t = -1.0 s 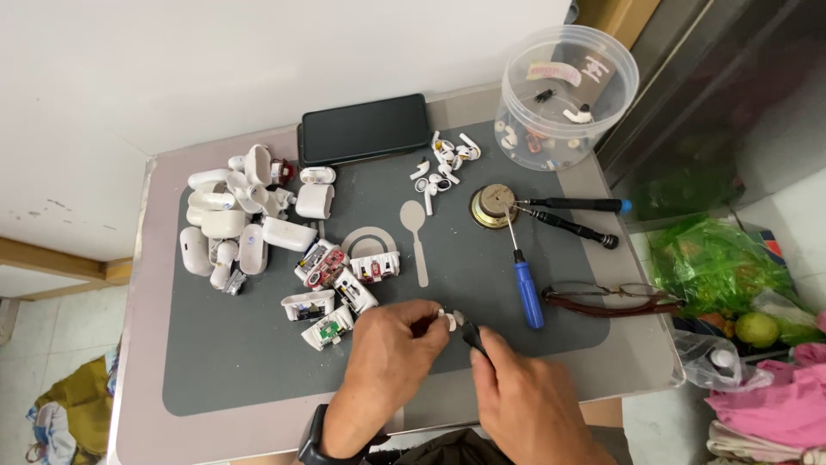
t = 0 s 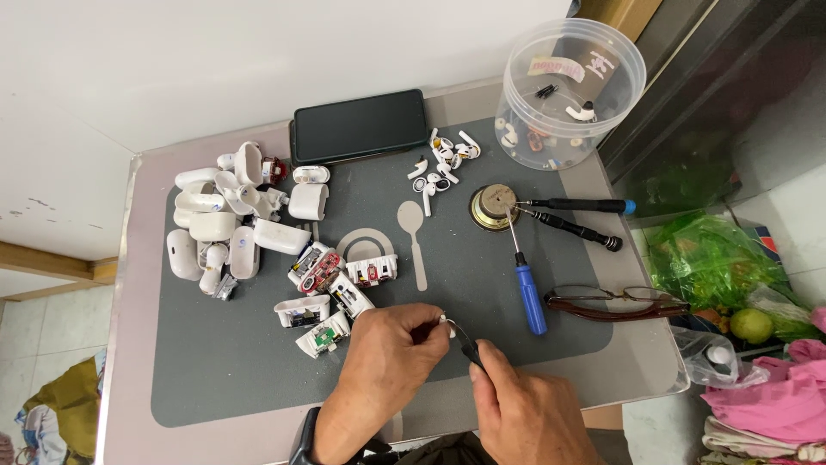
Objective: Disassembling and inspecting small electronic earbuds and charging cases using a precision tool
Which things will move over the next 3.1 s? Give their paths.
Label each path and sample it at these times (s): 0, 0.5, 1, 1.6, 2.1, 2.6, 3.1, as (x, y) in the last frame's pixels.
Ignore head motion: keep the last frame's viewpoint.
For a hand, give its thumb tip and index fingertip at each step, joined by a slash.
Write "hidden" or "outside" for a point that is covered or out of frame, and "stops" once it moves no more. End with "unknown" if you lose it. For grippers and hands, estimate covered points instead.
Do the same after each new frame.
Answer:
black-handled metal pry tool: (471, 351) (461, 343) (450, 335) (465, 325) (519, 329) (529, 338) (533, 337)
white earbud body: (447, 324) (443, 321) (444, 320) (429, 316) (433, 246) (437, 181) (427, 184)
left hand: (439, 327)/(415, 348) (437, 327)/(439, 331) (431, 323)/(434, 341) (425, 318)/(426, 320) (462, 338)/(461, 332) (428, 188)/(426, 183) (453, 236)/(443, 245)
right hand: (475, 372)/(480, 344) (467, 368)/(474, 342) (464, 364)/(468, 330) (472, 348)/(475, 320) (515, 345)/(513, 330) (528, 351)/(518, 321) (531, 350)/(521, 317)

